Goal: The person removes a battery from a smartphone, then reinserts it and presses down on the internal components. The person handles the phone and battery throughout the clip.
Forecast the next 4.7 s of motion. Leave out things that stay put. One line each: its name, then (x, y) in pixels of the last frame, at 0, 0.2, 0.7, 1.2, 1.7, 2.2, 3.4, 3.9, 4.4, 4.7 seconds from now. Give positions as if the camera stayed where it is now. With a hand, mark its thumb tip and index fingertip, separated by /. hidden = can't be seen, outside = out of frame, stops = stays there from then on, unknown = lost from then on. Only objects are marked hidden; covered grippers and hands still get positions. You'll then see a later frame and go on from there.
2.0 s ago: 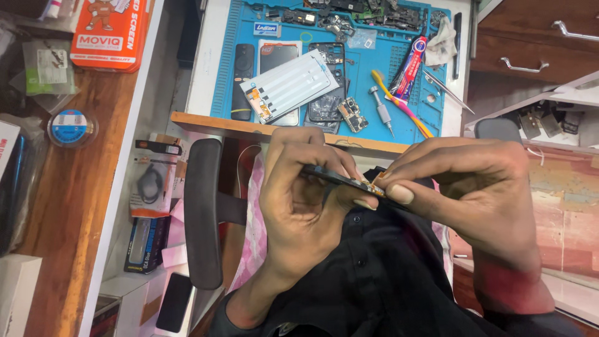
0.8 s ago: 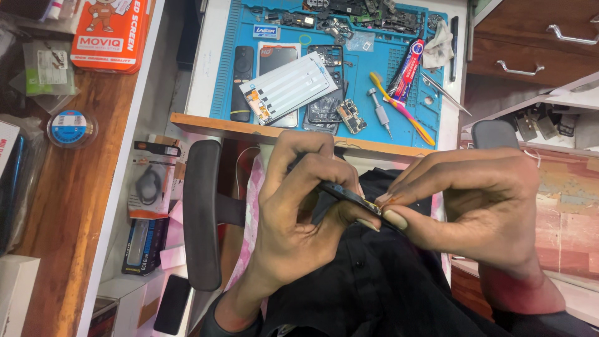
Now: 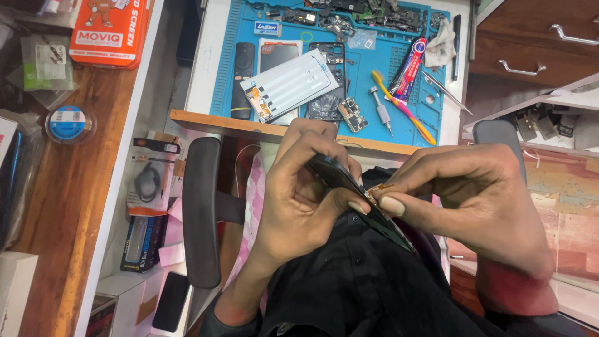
left hand: (369, 195)/(343, 168) (369, 195)/(344, 171) (366, 192)/(350, 167) (365, 195)/(339, 158) (364, 195)/(339, 156) (358, 192)/(338, 154) (361, 183)/(337, 149) (367, 183)/(341, 148) (358, 184)/(333, 145) (363, 187)/(338, 161)
right hand: (391, 207)/(386, 193) (390, 208)/(385, 199) (387, 207)/(390, 202) (388, 208)/(379, 193) (385, 207)/(384, 197) (384, 198)/(375, 186) (383, 196)/(374, 183) (389, 200)/(380, 185) (382, 190)/(375, 179) (375, 191)/(374, 183)

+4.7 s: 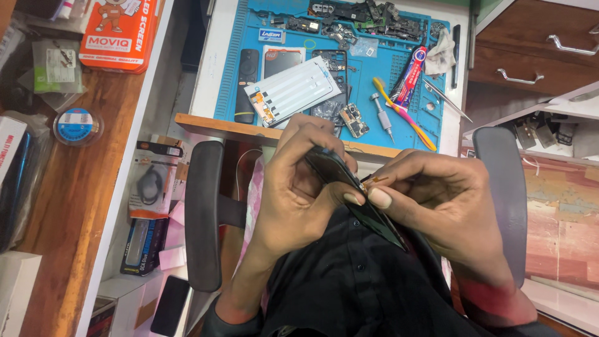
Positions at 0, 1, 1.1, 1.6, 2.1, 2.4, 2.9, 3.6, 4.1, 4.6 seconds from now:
opened smartphone with battery: (358, 195) (357, 196) (366, 172) (378, 157) (375, 158) (372, 155) (368, 158) (357, 157) (361, 185) (361, 189)
left hand: (366, 190)/(341, 164) (335, 201)/(329, 149) (329, 181)/(298, 99) (327, 162)/(334, 139) (324, 161)/(331, 139) (326, 159)/(330, 137) (323, 155)/(329, 136) (313, 158)/(314, 137) (331, 161)/(338, 147) (334, 164)/(342, 142)
right hand: (376, 194)/(375, 186) (375, 219)/(351, 179) (379, 209)/(369, 171) (382, 196)/(399, 155) (379, 195)/(398, 155) (374, 193)/(389, 156) (369, 189)/(374, 153) (360, 191)/(370, 150) (381, 151)/(380, 104) (374, 172)/(367, 156)

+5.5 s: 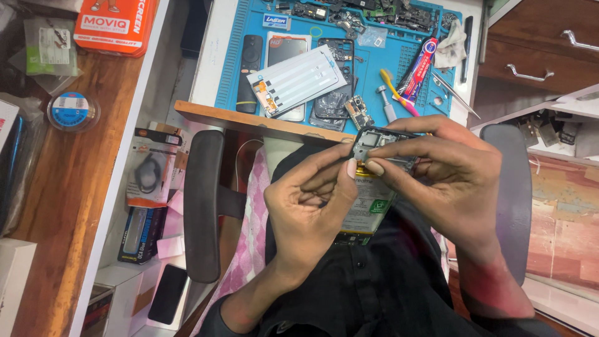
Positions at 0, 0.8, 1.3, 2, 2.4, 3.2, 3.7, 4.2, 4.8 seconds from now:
opened smartphone with battery: (373, 191) (377, 200) (372, 199) (369, 198) (368, 197) (369, 200) (365, 200) (366, 200) (369, 202)
left hand: (353, 173)/(350, 145) (356, 175)/(365, 152) (353, 175)/(367, 156) stops
right hand: (378, 162)/(382, 144) (394, 174)/(399, 157) (385, 169)/(398, 155) (380, 164)/(392, 149) (388, 173)/(396, 151) (379, 179)/(401, 157) (376, 180)/(392, 155) (377, 181)/(405, 158) (382, 178)/(402, 157)

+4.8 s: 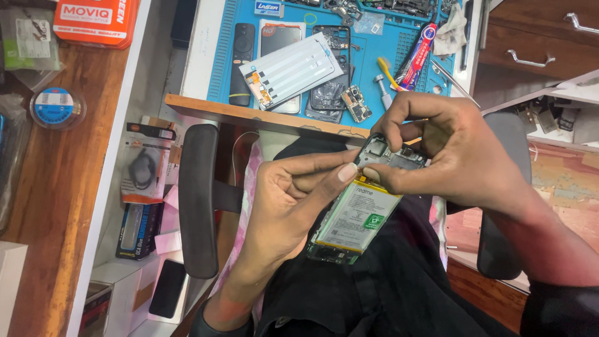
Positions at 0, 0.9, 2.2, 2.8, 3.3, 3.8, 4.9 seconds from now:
right hand: (378, 175)/(398, 153) (383, 183)/(401, 167) (369, 180)/(392, 157) (381, 186)/(404, 165) (375, 183)/(398, 161) (372, 177)/(397, 158) (373, 173)/(404, 154)

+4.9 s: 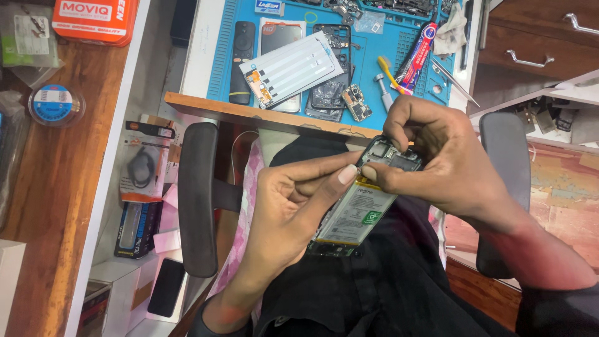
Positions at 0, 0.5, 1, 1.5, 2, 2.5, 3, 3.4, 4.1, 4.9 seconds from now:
opened smartphone with battery: (362, 198) (366, 201) (363, 201) (375, 205) (372, 205) (367, 202) (364, 195) (363, 195) (365, 202) (364, 206)
left hand: (346, 176)/(359, 156) (350, 179)/(364, 158) (350, 178)/(360, 156) (344, 177)/(366, 160) (344, 177)/(362, 158) (350, 180)/(364, 159) (350, 175)/(362, 152) (345, 166)/(358, 147) (355, 172)/(367, 158) (358, 174)/(368, 167)
right hand: (376, 172)/(408, 153) (378, 177)/(408, 159) (369, 175)/(402, 159) (382, 177)/(411, 157) (383, 181)/(400, 159) (381, 180)/(399, 155) (374, 174)/(396, 149) (376, 166)/(383, 142) (385, 175)/(370, 147) (376, 178)/(369, 160)

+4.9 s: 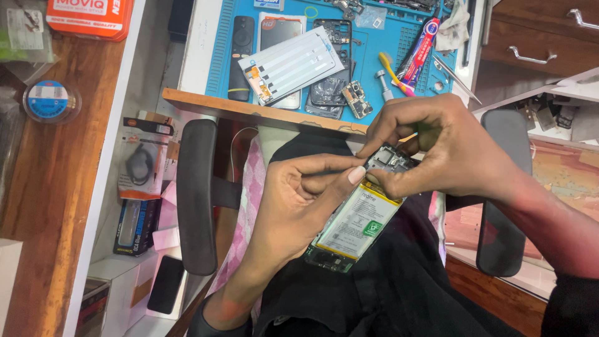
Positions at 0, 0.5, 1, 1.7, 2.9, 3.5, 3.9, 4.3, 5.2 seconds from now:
opened smartphone with battery: (365, 206) (369, 206) (368, 207) (365, 202) (359, 192) (358, 181) (364, 168) (371, 173) (362, 166)
left hand: (359, 174)/(369, 166) (355, 176)/(369, 163) (354, 179)/(369, 164) (348, 177)/(363, 159) (336, 166)/(349, 143) (330, 161)/(340, 136) (325, 156)/(338, 135) (389, 213)/(345, 93) (387, 207)/(334, 88)
right hand: (377, 177)/(371, 159) (387, 179)/(370, 154) (386, 177)/(372, 152) (443, 132)/(424, 123) (384, 194)/(380, 162) (367, 194)/(392, 97) (369, 166)/(375, 98) (382, 160)/(364, 107) (394, 182)/(389, 169)

